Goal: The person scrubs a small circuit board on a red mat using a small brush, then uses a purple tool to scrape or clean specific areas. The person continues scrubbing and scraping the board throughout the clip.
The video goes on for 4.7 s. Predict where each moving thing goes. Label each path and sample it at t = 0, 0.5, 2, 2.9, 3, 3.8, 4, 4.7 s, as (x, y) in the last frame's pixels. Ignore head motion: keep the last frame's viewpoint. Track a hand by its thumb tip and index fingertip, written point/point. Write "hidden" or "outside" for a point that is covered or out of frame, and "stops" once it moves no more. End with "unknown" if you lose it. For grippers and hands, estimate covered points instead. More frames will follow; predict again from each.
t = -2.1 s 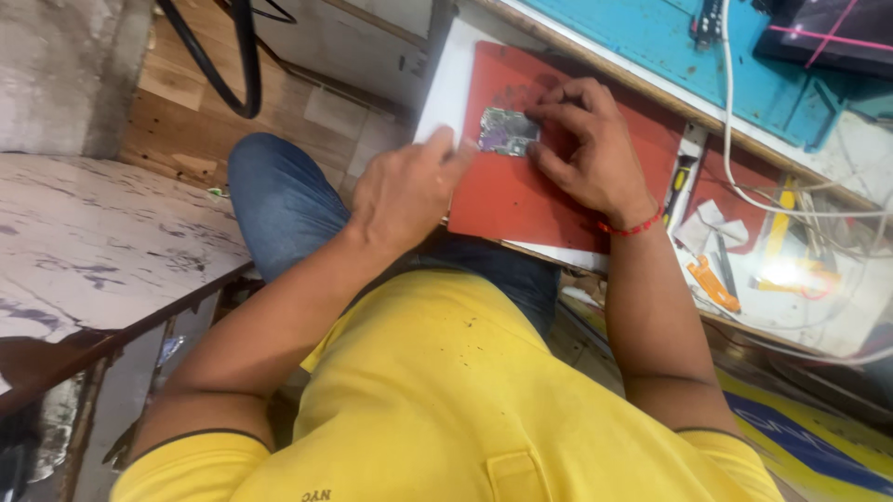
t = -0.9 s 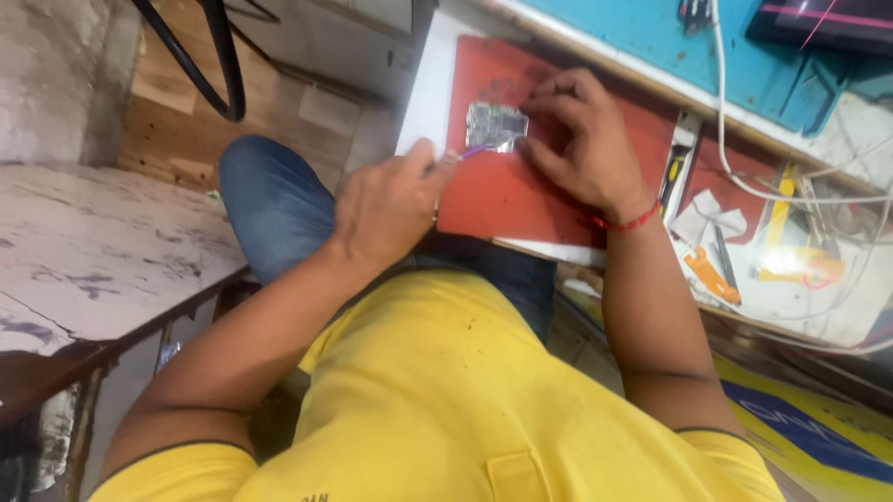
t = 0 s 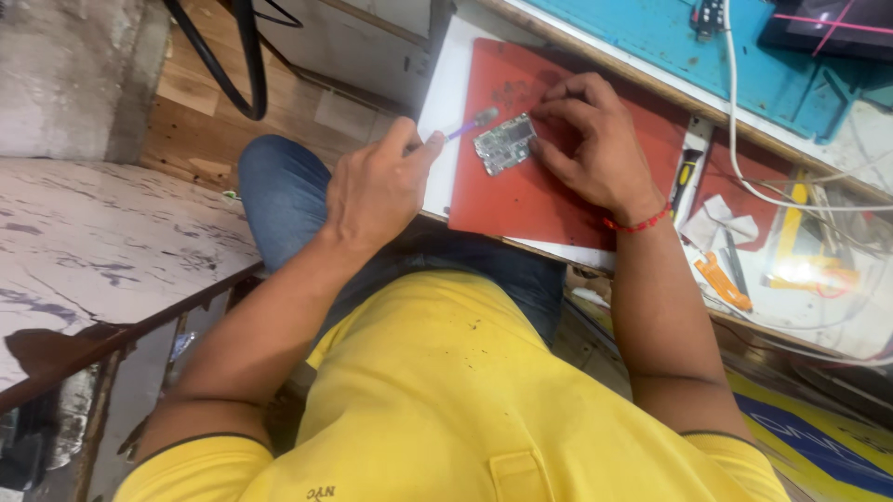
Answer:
small circuit board: (505, 145) (501, 129) (507, 130) (517, 119) (517, 119) (526, 124) (516, 129) (548, 120)
purple toothbrush: (446, 137) (461, 164) (455, 148) (524, 178) (584, 163) (540, 155) (544, 155) (547, 145)
left hand: (423, 154)/(438, 132) (434, 171)/(458, 154) (432, 166)/(449, 144) (504, 194)/(517, 179) (517, 190)/(513, 167) (511, 159)/(499, 115) (509, 158)/(497, 119) (526, 153)/(512, 111)
right hand: (533, 141)/(534, 107) (509, 159)/(527, 112) (520, 161)/(533, 115) (525, 185)/(506, 172) (559, 170)/(551, 153) (572, 190)/(550, 129) (570, 193)/(554, 131) (579, 181)/(553, 124)

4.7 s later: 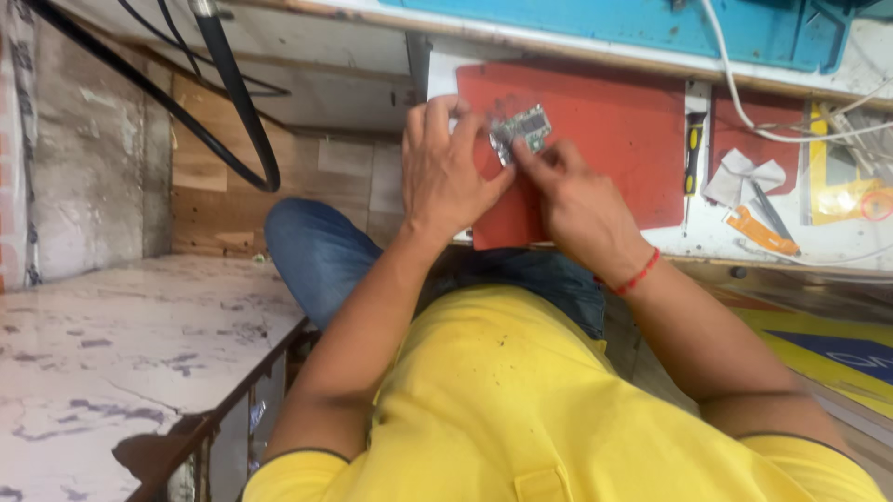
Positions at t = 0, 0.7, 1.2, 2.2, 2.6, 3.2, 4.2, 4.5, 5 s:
purple toothbrush: (526, 153) (536, 159) (526, 170) (531, 148) (527, 156) (553, 164) (531, 167) (554, 130) (547, 158)
left hand: (508, 166)/(484, 132) (506, 166)/(483, 128) (507, 168)/(478, 114) (507, 169)/(492, 126) stops
right hand: (566, 179)/(527, 133) (562, 181)/(530, 136) (553, 190)/(510, 141) (547, 176)/(517, 126) (552, 192)/(524, 138) (557, 178)/(544, 141) (563, 195)/(541, 158) (578, 188)/(543, 141) (576, 187)/(542, 140)

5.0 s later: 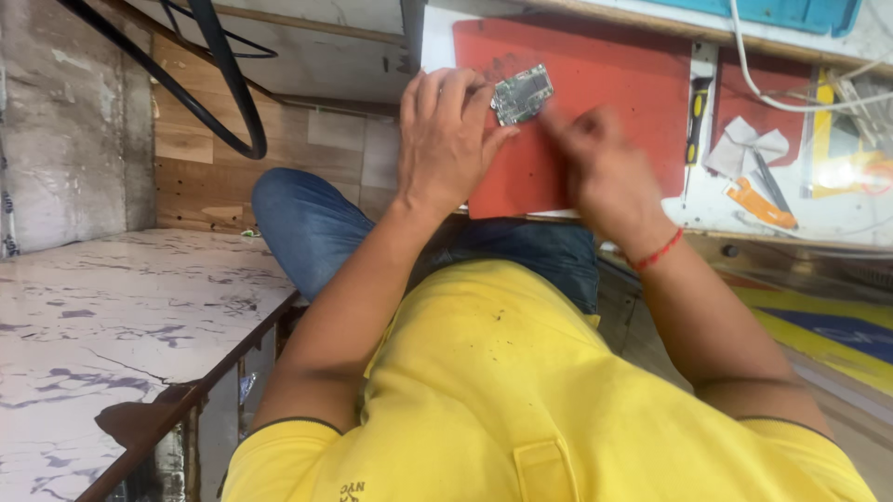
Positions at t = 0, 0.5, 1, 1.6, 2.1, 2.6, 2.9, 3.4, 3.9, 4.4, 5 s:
small circuit board: (522, 95) (521, 101) (525, 104) (532, 139) (528, 117) (527, 126) (526, 124) (521, 122) stops
purple toothbrush: (555, 125) (566, 105) (534, 134) (554, 133) (548, 129) (520, 145) (555, 113) (549, 103) (535, 121) (524, 146) (551, 120)
left hand: (514, 135)/(494, 92) (512, 135)/(490, 90) (507, 151)/(490, 99) (524, 169)/(488, 123) (512, 163)/(483, 126) (509, 157)/(482, 126) (511, 156)/(487, 120) (509, 157)/(488, 118) stops
right hand: (584, 157)/(551, 106) (592, 145)/(568, 92) (574, 174)/(541, 118) (584, 180)/(557, 130) (580, 178)/(549, 124) (565, 179)/(523, 133) (579, 174)/(543, 124) (582, 156)/(551, 106) (574, 168)/(537, 119) (563, 176)/(523, 134) (584, 160)/(548, 118)

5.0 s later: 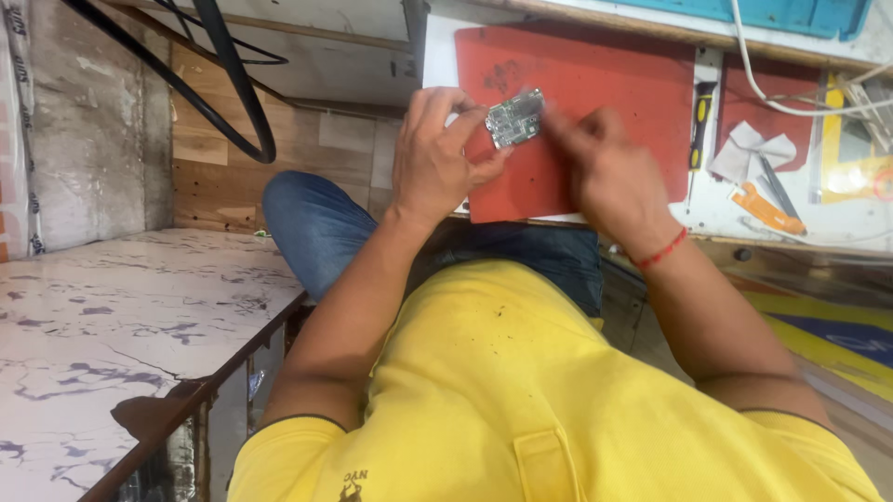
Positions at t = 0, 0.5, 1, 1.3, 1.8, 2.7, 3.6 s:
small circuit board: (515, 119) (526, 135) (526, 135) (526, 135) (526, 135) (508, 119) (499, 119)
purple toothbrush: (553, 123) (655, 119) (705, 106) stops
black hot air gun with hose: outside outside outside (534, 123) (389, 164) (395, 164) (383, 173)
left hand: (504, 157)/(489, 116) (389, 60)/(309, 3) outside (543, 178)/(517, 146) (440, 141)/(436, 128) (437, 140)/(429, 119) (436, 152)/(421, 133)
right hand: (583, 162)/(547, 120) (648, 143)/(692, 81) (621, 167)/(702, 102) (557, 133)/(574, 96) (549, 153)/(565, 76) (547, 129)/(535, 90) (535, 115)/(522, 84)

